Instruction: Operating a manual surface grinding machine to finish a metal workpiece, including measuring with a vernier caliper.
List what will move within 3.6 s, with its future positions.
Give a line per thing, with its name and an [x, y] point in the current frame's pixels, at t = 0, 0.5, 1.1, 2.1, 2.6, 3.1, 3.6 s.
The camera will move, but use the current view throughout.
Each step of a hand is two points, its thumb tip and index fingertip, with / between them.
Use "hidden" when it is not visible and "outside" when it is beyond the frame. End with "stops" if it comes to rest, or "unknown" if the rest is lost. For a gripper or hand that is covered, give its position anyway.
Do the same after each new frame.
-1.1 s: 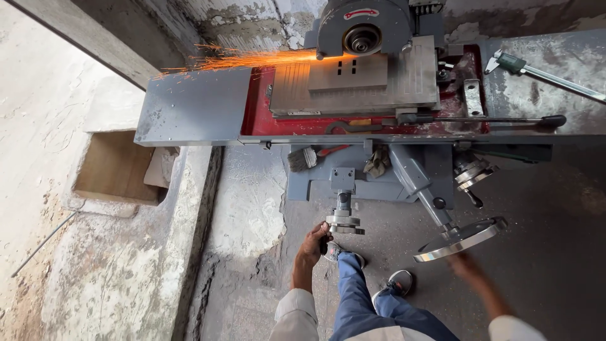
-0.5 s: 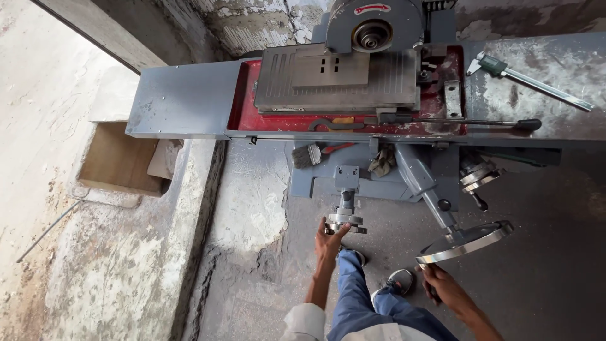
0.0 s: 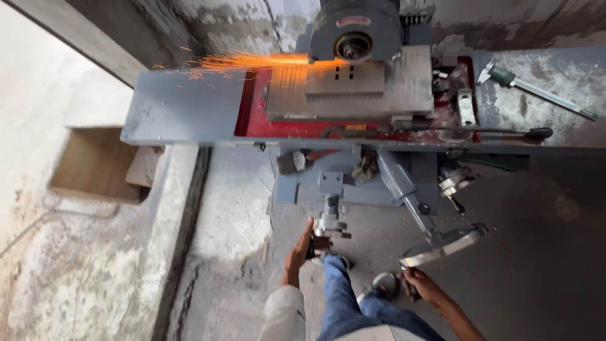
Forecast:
left hand: [310, 219]/[330, 239] [326, 227]/[332, 237] [344, 228]/[339, 233] [333, 226]/[339, 233] [344, 229]/[341, 235] [344, 228]/[341, 232] [343, 226]/[339, 228]
right hand: [417, 269]/[412, 276] [416, 267]/[410, 274] [421, 267]/[415, 277] [440, 257]/[431, 272] [473, 248]/[475, 247] [467, 249]/[463, 268] [456, 248]/[453, 271]

